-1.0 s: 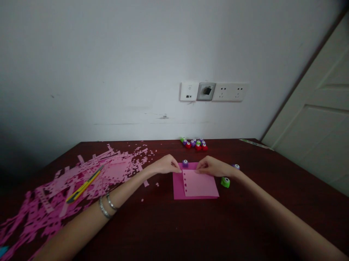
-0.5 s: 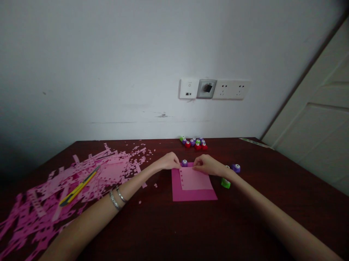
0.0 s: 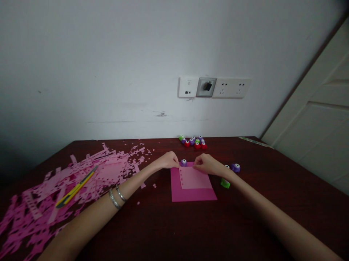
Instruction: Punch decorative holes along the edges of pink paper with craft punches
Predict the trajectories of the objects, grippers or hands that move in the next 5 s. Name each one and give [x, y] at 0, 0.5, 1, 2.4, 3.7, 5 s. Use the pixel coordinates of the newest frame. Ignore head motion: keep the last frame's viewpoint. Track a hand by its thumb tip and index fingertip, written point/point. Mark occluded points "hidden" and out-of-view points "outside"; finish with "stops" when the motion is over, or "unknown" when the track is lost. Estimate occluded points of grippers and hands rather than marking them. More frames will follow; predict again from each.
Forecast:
left hand: [180, 167]/[179, 169] [180, 166]/[179, 168] [179, 165]/[178, 167] [181, 158]/[177, 163] [185, 155]/[179, 162] [189, 162]/[178, 165]
right hand: [196, 166]/[196, 169] [197, 166]/[197, 169] [196, 165]/[196, 168] [185, 157]/[191, 164] [182, 158]/[193, 167] [186, 165]/[190, 166]

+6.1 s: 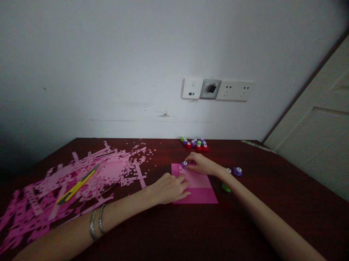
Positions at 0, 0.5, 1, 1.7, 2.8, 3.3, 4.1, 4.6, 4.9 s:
purple craft punch: [185, 165] [200, 153] [228, 157] stops
red craft punch: [189, 145] [189, 145] [189, 145] [189, 145] [189, 145] [189, 145] [187, 160] [187, 164] [187, 164]
left hand: [190, 193]/[187, 184] [190, 194]/[186, 187] [189, 193]/[185, 188] [180, 169]/[180, 169] [187, 147]/[189, 146] [188, 148]/[189, 147] [186, 165]/[185, 160] [186, 169]/[185, 165] [186, 169]/[184, 165]
right hand: [186, 166]/[184, 164] [200, 155]/[201, 155] [227, 158]/[231, 158] [224, 154]/[223, 154] [190, 147]/[191, 147] [190, 148]/[190, 148] [189, 163]/[187, 160] [190, 166]/[188, 165] [191, 166]/[188, 164]

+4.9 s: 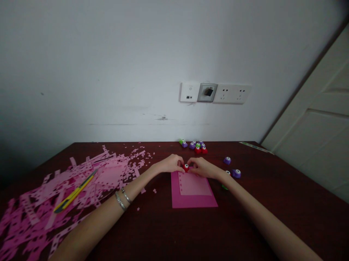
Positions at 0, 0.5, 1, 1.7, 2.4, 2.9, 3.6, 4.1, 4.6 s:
left hand: [185, 172]/[184, 168] [183, 168]/[180, 166] [181, 175]/[179, 175] [180, 174]/[177, 175] [179, 172]/[177, 173] [178, 170]/[176, 172] [179, 169]/[177, 171] [179, 159]/[172, 164] [190, 165]/[181, 168]
right hand: [190, 169]/[187, 167] [194, 170]/[193, 166] [200, 176]/[199, 174] [199, 175]/[198, 175] [199, 170]/[196, 173] [199, 169]/[196, 171] [198, 166]/[197, 169] [194, 159]/[200, 164] [186, 167]/[193, 170]

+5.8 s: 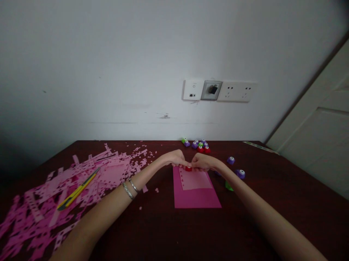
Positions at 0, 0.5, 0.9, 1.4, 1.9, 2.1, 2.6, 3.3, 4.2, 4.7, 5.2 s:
left hand: [193, 167]/[183, 168] [191, 176]/[187, 175] [199, 201]/[193, 183] [199, 204]/[193, 184] [200, 204]/[194, 184] [200, 192]/[192, 175] [192, 166]/[185, 169] [188, 170]/[184, 171] [189, 169]/[187, 170] [187, 169]/[183, 171] [197, 197]/[189, 175]
right hand: [189, 167]/[196, 171] [189, 164]/[193, 166] [190, 170]/[188, 165] [190, 170]/[188, 166] [190, 171]/[188, 165] [193, 163]/[195, 164] [189, 165]/[195, 171] [188, 168]/[195, 172] [190, 169]/[192, 170] [191, 165]/[198, 169] [191, 169]/[187, 167]

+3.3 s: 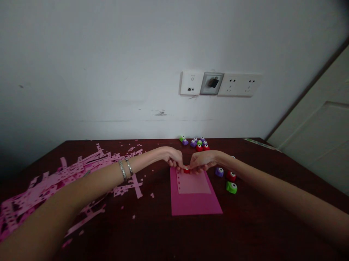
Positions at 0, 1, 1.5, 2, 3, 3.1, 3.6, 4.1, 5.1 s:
red craft punch: [187, 170] [187, 170] [187, 171] [187, 169] [189, 165] [190, 164] [211, 154] [258, 172] [260, 178]
left hand: [186, 172]/[182, 173] [187, 171]/[184, 172] [185, 171]/[180, 173] [195, 202]/[188, 177] unknown
right hand: [186, 170]/[193, 174] [188, 170]/[190, 171] [189, 166]/[196, 170] [189, 171]/[185, 168] [190, 168]/[187, 164] [192, 166]/[189, 162] [212, 157]/[210, 155] [259, 176]/[256, 172] [216, 147]/[214, 150]

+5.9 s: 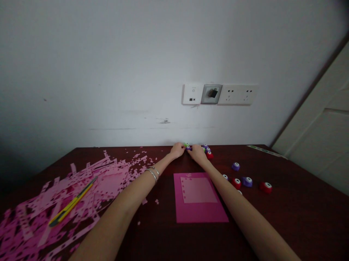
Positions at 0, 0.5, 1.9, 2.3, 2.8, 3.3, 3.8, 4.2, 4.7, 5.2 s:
light pink paper sheet: [198, 189] [198, 189] [198, 189] [199, 191] [199, 191] [194, 193] [194, 191] [193, 189] stops
purple craft punch: [189, 148] [189, 148] [191, 174] stops
left hand: [185, 148]/[187, 150] [187, 151]/[188, 149] [190, 178]/[189, 174] [185, 181]/[181, 179] [184, 184]/[182, 182] [179, 182]/[177, 182] [179, 181]/[177, 181] [179, 180]/[177, 180] [184, 174]/[183, 171] [192, 176]/[193, 174]
right hand: [188, 150]/[191, 151] [189, 150]/[191, 153] [194, 176]/[190, 174] [201, 181]/[200, 177] [201, 182]/[202, 181] [202, 180]/[204, 183] [202, 177]/[203, 181] [201, 175]/[202, 178] stops

